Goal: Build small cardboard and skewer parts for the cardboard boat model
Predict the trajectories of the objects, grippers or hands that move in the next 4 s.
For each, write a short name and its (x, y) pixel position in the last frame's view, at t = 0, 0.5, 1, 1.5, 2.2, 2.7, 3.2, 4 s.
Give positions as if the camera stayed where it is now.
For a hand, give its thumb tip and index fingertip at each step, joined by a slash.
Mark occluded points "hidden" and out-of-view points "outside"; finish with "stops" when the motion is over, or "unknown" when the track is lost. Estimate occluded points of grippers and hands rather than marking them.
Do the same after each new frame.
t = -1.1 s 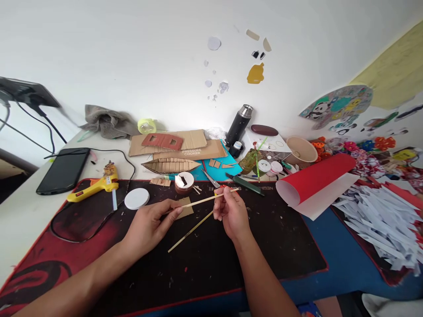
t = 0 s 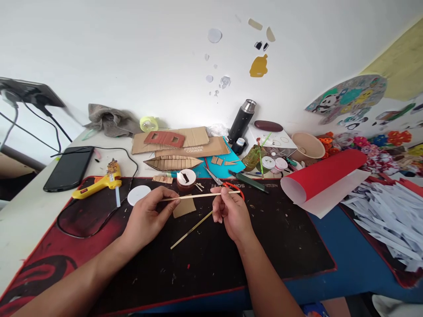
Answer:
pale wooden stick: (200, 195) (204, 198) (202, 199) (199, 200) (176, 170) (154, 162) (150, 165) (149, 162)
left hand: (179, 199)/(177, 200) (183, 203)/(184, 205) (184, 205)/(180, 208) (183, 204)/(182, 205) (152, 183)/(150, 189) (136, 169)/(131, 178) (134, 172)/(128, 181) (133, 169)/(138, 166)
right hand: (223, 186)/(211, 191) (213, 192)/(205, 194) (224, 187)/(211, 193) (215, 190)/(204, 196) (220, 189)/(206, 194) (214, 191)/(203, 196) (211, 193)/(201, 199) (209, 194)/(200, 200)

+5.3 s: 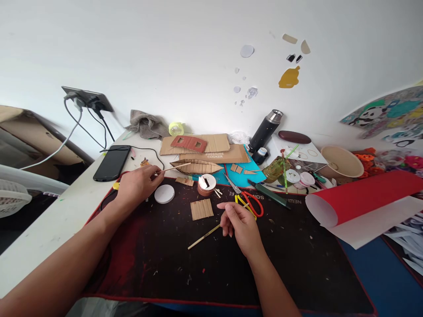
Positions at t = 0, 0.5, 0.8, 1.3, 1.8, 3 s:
right hand: (226, 203)/(217, 208) (224, 204)/(215, 210) (223, 204)/(215, 209) (221, 206)/(213, 211) stops

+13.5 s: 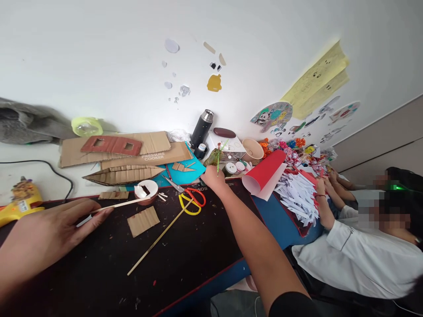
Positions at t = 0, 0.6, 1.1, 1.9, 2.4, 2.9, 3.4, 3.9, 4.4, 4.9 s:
pale wooden stick: (122, 204) (122, 205) (194, 220) (237, 186) stops
short wooden stick piece: hidden (203, 178) (208, 194) stops
left hand: (102, 209)/(99, 216) (103, 205)/(102, 215) (178, 221)/(181, 225) (197, 161)/(197, 160) (195, 165)/(201, 168) unknown
right hand: (204, 175)/(204, 175) (206, 183)/(205, 185) (215, 197)/(213, 202) (223, 204)/(219, 212) stops

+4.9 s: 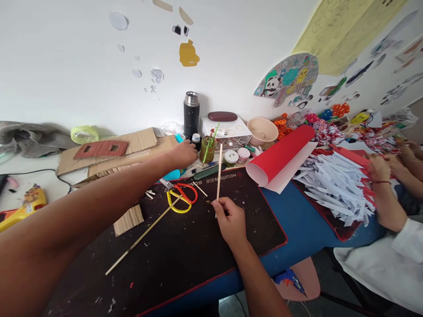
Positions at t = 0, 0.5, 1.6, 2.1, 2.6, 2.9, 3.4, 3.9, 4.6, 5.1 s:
pale wooden stick: (219, 180) (218, 181) (223, 203) stops
short wooden stick piece: (201, 189) (201, 189) (201, 189) (201, 189) (201, 189) (201, 189) (201, 189) (201, 189) (204, 192) (151, 180)
short wooden stick piece: hidden (199, 155) (188, 143) (181, 184) (182, 199) (200, 207) (192, 210) (194, 209) (198, 208) (198, 209)
left hand: (190, 159)/(191, 163) (196, 153)/(193, 154) (179, 140)/(174, 146) (169, 178)/(160, 185) (172, 193)/(171, 202) (161, 148)/(165, 156) (197, 153)/(195, 145) (194, 210)/(193, 215) (202, 193)/(204, 194) (191, 187)/(191, 185)
right hand: (214, 201)/(213, 209) (213, 201)/(213, 210) (219, 192)/(218, 192) (181, 195)/(184, 185) (188, 201)/(184, 213) (202, 208)/(197, 218) (194, 213)/(186, 218) (195, 211)/(188, 221) stops

